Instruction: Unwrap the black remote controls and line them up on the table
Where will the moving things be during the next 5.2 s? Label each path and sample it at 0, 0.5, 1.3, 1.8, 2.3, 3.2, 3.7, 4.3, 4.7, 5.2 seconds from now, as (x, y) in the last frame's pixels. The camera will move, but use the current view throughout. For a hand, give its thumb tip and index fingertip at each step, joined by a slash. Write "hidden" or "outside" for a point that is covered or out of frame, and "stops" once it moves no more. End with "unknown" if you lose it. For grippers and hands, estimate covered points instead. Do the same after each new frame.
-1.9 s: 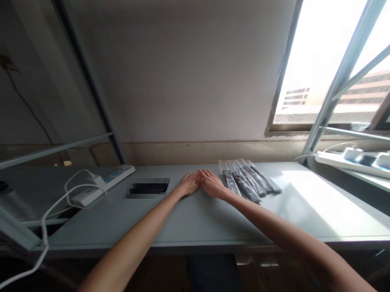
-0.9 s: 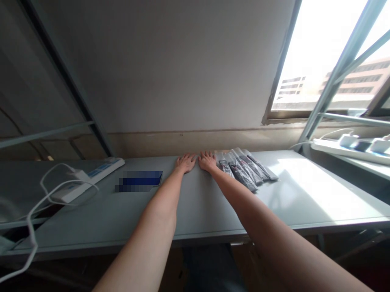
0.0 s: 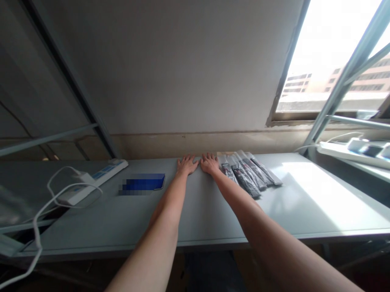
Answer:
left hand: (198, 161)/(194, 156) (198, 157)/(195, 153) (198, 157)/(196, 153) (198, 157)/(195, 155) (197, 160)/(199, 157) (204, 172)/(208, 171) (208, 174)/(207, 173) (206, 174)/(205, 177) (204, 177)/(204, 181) (207, 182)/(204, 188)
right hand: (201, 160)/(203, 154) (200, 156)/(202, 152) (200, 156)/(203, 153) (201, 156)/(203, 155) (201, 162)/(199, 159) (216, 174)/(204, 171) (215, 172)/(206, 172) (213, 173)/(204, 173) (222, 165)/(217, 164) (216, 177)/(211, 167)

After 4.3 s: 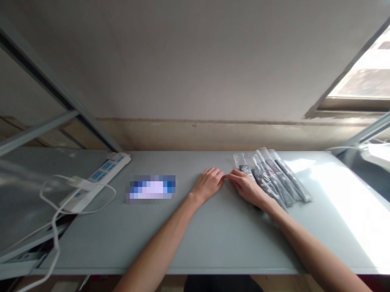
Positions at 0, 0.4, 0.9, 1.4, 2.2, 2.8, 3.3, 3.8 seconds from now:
black remote control: (249, 177) (249, 179) (249, 181) (236, 180) (226, 176) (227, 167) stops
clear plastic sleeve: (246, 173) (246, 173) (246, 172) (232, 175) (220, 172) (222, 164) (230, 164) (238, 162)
left hand: (222, 178)/(221, 180) (220, 181)/(220, 186) (224, 188)/(220, 194) (221, 177)/(217, 183) (217, 166)/(211, 160) (210, 163)/(209, 157) (206, 160)/(206, 161) (208, 161)/(206, 162)
right hand: (233, 179)/(221, 178) (243, 170)/(236, 167) (234, 182)/(229, 169) (235, 180)/(231, 164) (229, 181)/(233, 169) (246, 168)/(241, 177) (255, 168)/(253, 174) (260, 164)/(258, 165)

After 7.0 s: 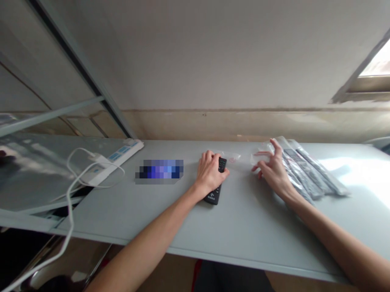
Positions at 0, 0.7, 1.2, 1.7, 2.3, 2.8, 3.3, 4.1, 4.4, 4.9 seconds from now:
black remote control: (300, 178) (300, 178) (300, 178) (300, 178) (300, 178) (300, 178) (277, 155) (250, 136) (227, 120) (238, 117)
clear plastic sleeve: (245, 159) (230, 160) (231, 161) (230, 158) (229, 152) (228, 152) (232, 158) stops
clear plastic sleeve: (297, 175) (297, 175) (297, 175) (297, 175) (297, 175) (297, 175) (273, 148) (243, 126) (219, 110) (230, 108)
left hand: (224, 169)/(222, 160) (227, 175)/(229, 161) (226, 178)/(229, 160) (226, 173)/(229, 160) (223, 174)/(229, 160) (223, 175)/(228, 159) (223, 173)/(227, 159) (232, 163)/(227, 152) (230, 156)/(231, 160) (236, 173)/(240, 164)
right hand: (256, 162)/(270, 139) (243, 169)/(235, 155) (238, 176)/(232, 163) (236, 176)/(232, 160) (235, 175)/(231, 160) (236, 172)/(234, 159) (270, 171)/(270, 155) (261, 171)/(266, 149) (237, 166)/(250, 140) (245, 162)/(252, 142)

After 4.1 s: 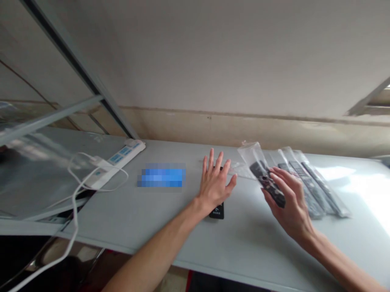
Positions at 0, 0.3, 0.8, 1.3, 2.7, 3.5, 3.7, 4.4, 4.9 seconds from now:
black remote control: (268, 183) (244, 176) (250, 172) (249, 173) (244, 164) (251, 161) (245, 161) (237, 162) (236, 163)
clear plastic sleeve: (261, 174) (236, 168) (243, 166) (242, 166) (234, 162) (253, 160) (257, 159) (278, 151) (291, 160)
left hand: (236, 177)/(231, 163) (236, 174)/(236, 173) (240, 187)/(244, 177) (233, 186)/(235, 188) (227, 161)/(229, 167) (222, 158)/(224, 157) (219, 156)/(221, 157) (218, 154)/(219, 159) (218, 154)/(216, 159)
right hand: (266, 189)/(275, 175) (242, 182)/(260, 163) (250, 178)/(261, 162) (246, 180)/(259, 163) (267, 167)/(268, 154) (287, 153)/(278, 170) (288, 151)/(279, 162) (311, 140)/(295, 148) (323, 151)/(309, 159)

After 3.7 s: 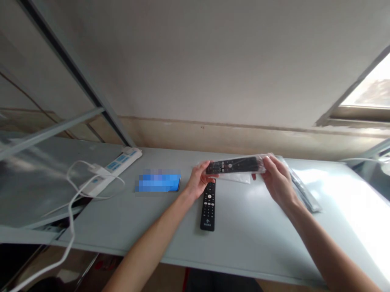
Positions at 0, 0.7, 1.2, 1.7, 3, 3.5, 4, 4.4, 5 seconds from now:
black remote control: (208, 204) (208, 204) (208, 204) (208, 204) (208, 204) (208, 204) (199, 209) stops
black remote control: (232, 165) (226, 167) (225, 168) (208, 150) (209, 162) (237, 182) (230, 206) (226, 206) (218, 206)
clear plastic sleeve: (241, 164) (258, 157) (270, 164) (264, 166) (225, 172) stops
left hand: (211, 162)/(213, 163) (210, 160)/(211, 165) (210, 160)/(209, 165) (207, 158)/(206, 155) (215, 168)/(210, 162) (226, 175)/(227, 185) (231, 183)/(220, 196) (226, 184)/(219, 193) (224, 189)/(222, 190)
right hand: (265, 157)/(260, 166) (281, 148)/(272, 154) (293, 156)/(285, 163) (276, 161)/(275, 166) (231, 181)/(228, 172) (243, 172)/(246, 185) (228, 187)/(230, 200) (225, 196)/(227, 196) (226, 204)/(224, 182)

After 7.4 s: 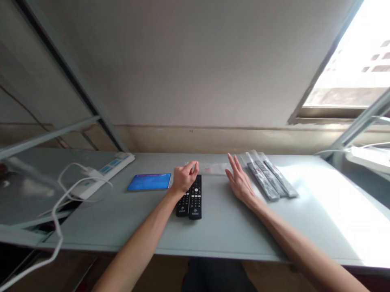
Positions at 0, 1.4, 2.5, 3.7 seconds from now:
black remote control in plastic sleeve: (263, 180) (263, 180) (262, 182) (220, 175)
left hand: (198, 165)/(199, 167) (205, 169)/(205, 151) (208, 175)/(212, 156) (212, 170)/(208, 164)
right hand: (228, 171)/(229, 158) (237, 171)/(248, 148) (242, 172)/(238, 166) (220, 179)/(222, 164)

